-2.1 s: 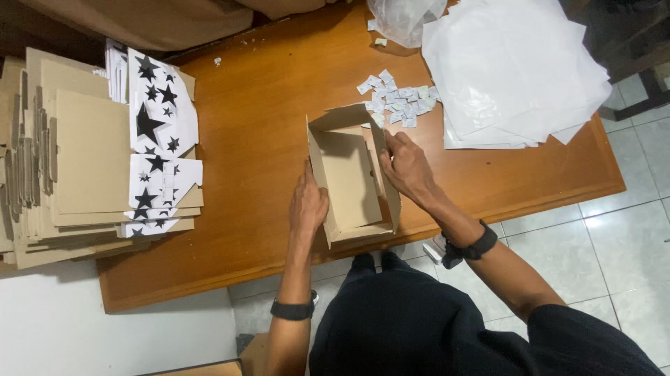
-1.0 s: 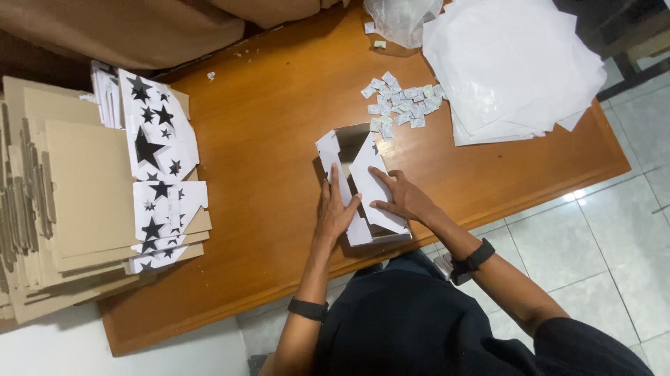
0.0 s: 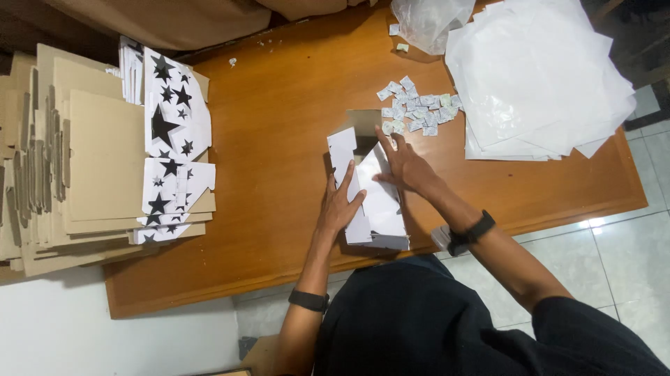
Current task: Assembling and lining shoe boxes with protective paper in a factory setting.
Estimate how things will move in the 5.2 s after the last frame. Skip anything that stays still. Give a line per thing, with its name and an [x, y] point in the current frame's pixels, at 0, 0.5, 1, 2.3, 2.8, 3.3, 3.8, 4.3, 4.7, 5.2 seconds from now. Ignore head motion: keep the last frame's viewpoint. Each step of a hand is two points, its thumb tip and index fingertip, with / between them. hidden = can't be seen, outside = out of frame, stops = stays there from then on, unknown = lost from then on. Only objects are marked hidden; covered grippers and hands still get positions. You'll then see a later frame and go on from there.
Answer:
white shoe box with black stars: [368, 188] [368, 189] [356, 192] [350, 193] [353, 193] [355, 195] [355, 197] [353, 198] [365, 200] [365, 199]
left hand: [366, 193]/[351, 162] [367, 193]/[354, 157] [343, 198]/[326, 160] [349, 209]/[325, 168] [356, 212]/[333, 172] [355, 212]/[332, 171] [361, 214]/[336, 177] [350, 188]/[313, 158] [363, 189]/[331, 163] [362, 189]/[334, 162]
right hand: [374, 181]/[379, 126] [384, 256]/[387, 226] [379, 232]/[375, 220] [373, 219]/[378, 208] [367, 216]/[377, 210] [375, 217]/[386, 215] [371, 219]/[380, 211] [366, 214]/[377, 185] [359, 141]/[346, 117] [375, 163]/[349, 164]

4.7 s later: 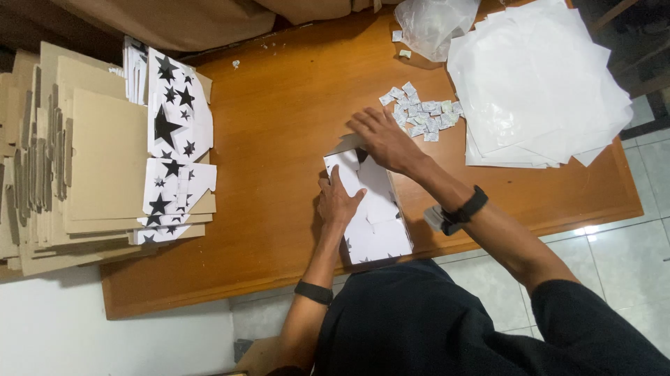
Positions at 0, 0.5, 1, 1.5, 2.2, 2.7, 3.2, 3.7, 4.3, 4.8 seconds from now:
white shoe box with black stars: [367, 205] [367, 204] [368, 203] [368, 203] [365, 210] [352, 192] [348, 164] [377, 174] stops
left hand: [366, 193]/[334, 166] [364, 193]/[336, 166] [364, 192]/[337, 166] [366, 190]/[338, 167] [366, 175]/[340, 149] [323, 175]/[293, 151] [294, 195]/[276, 175] [350, 224]/[323, 191] [353, 224]/[328, 197] [348, 222]/[336, 200]
right hand: [362, 146]/[350, 122] [378, 168]/[352, 168] [380, 174]/[358, 174] [381, 184]/[377, 166] [403, 211]/[408, 244] [400, 193]/[395, 199] [400, 181]/[415, 152] [436, 217]/[441, 209] [427, 217]/[459, 177] [428, 210]/[444, 182]

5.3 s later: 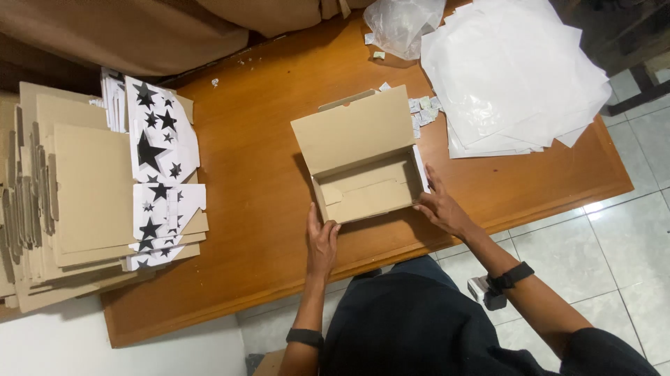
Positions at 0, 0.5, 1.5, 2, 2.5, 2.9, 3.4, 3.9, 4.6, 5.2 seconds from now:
white shoe box with black stars: [362, 172] [363, 174] [359, 112] stops
white tissue paper sheet: [507, 79] [507, 79] [507, 79] [507, 79] [503, 80] [488, 90] [488, 95] [500, 102] [393, 167] [368, 177]
left hand: [337, 224]/[337, 225] [335, 222]/[336, 220] [419, 172]/[400, 153] [498, 130]/[469, 116] [471, 111]/[449, 107] [466, 112]/[450, 106] [467, 123]/[454, 111] [473, 81]/[465, 24] [331, 164]/[331, 163] [309, 185]/[305, 186]
right hand: [415, 207]/[415, 203] [413, 202]/[421, 199] [501, 159]/[526, 129] [550, 118]/[560, 94] [536, 82]/[542, 64] [522, 88]/[529, 64] [550, 78]/[543, 69] [591, 115]/[572, 120] [462, 144]/[477, 103] [419, 157]/[424, 148]

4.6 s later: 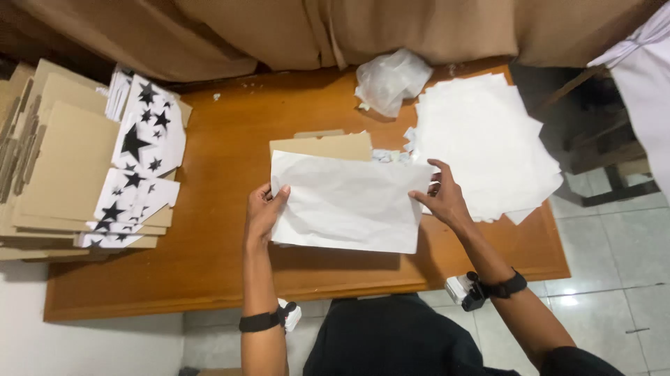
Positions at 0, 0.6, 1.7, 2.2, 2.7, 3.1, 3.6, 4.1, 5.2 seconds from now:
white shoe box with black stars: [320, 148] [320, 148] [320, 148] [320, 148] [320, 148] [320, 148] [320, 148] [315, 182] [328, 187]
white tissue paper sheet: [349, 203] [334, 206] [333, 202] [336, 214] [338, 219] [340, 221] [332, 210] [328, 217] [328, 217]
left hand: [288, 188]/[290, 186] [274, 201]/[272, 202] [308, 216]/[310, 197] [320, 228]/[317, 198] [323, 236]/[322, 199] [324, 237]/[323, 201] [319, 214]/[315, 215] [286, 217]/[280, 210] [407, 166]/[397, 156]
right hand: [411, 195]/[431, 162] [380, 199]/[388, 192] [355, 204]/[339, 186] [344, 225]/[334, 194] [360, 220]/[341, 196] [362, 217]/[346, 198] [358, 214]/[349, 201] [377, 206]/[381, 196] [416, 158]/[415, 145]

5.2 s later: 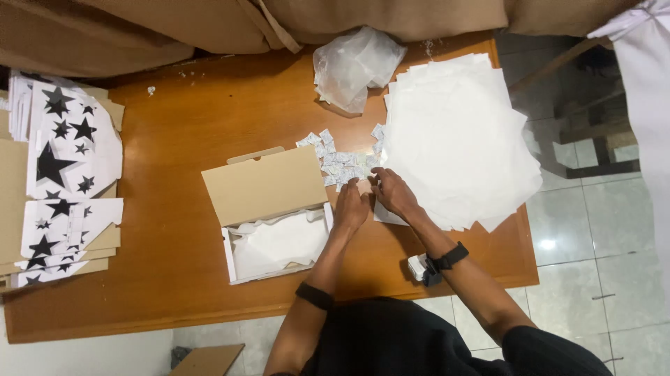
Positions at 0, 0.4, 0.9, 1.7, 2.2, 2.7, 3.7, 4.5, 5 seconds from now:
white shoe box with black stars: [272, 219] [272, 219] [272, 219] [272, 219] [272, 225] [272, 232] [260, 261] [269, 253] [269, 253]
small silica gel packet: [371, 178] [361, 176] [367, 180] [304, 234] [284, 243] [284, 243] hidden hidden hidden
left hand: [365, 194]/[355, 180] [362, 194]/[352, 179] [368, 193]/[356, 176] [292, 242]/[290, 236] [205, 222]/[196, 214] [199, 221]/[211, 211] [233, 302]/[227, 280] [247, 293]/[254, 285] [253, 295]/[255, 285]
right hand: [374, 187]/[373, 171] [363, 180]/[365, 170] [367, 184]/[370, 166] [299, 242]/[302, 234] [319, 205]/[332, 184] [319, 195]/[322, 188] [276, 294]/[283, 263] [285, 289]/[271, 284] [278, 300]/[270, 288]

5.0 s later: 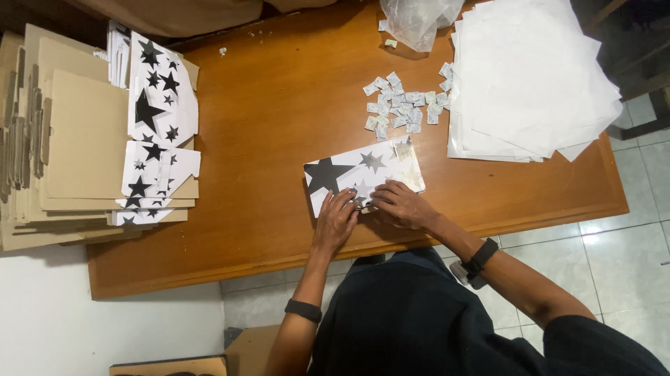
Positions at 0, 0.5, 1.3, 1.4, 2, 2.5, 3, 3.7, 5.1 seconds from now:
white shoe box with black stars: [364, 175] [365, 177] [365, 178] [365, 178] [361, 181] [354, 186] [357, 201] [238, 272] hidden
left hand: [356, 214]/[358, 203] [362, 214]/[360, 204] [362, 215]/[361, 208] [362, 215]/[362, 210] [359, 216]/[357, 212] [381, 227]/[376, 225] [424, 230]/[378, 228] [308, 323]/[260, 339] unknown
right hand: [382, 215]/[374, 203] [383, 216]/[369, 210] [382, 215]/[368, 206] [381, 216]/[369, 207] [374, 213]/[370, 203] [416, 148]/[401, 129] [414, 184]/[396, 166] [320, 248]/[291, 226] unknown

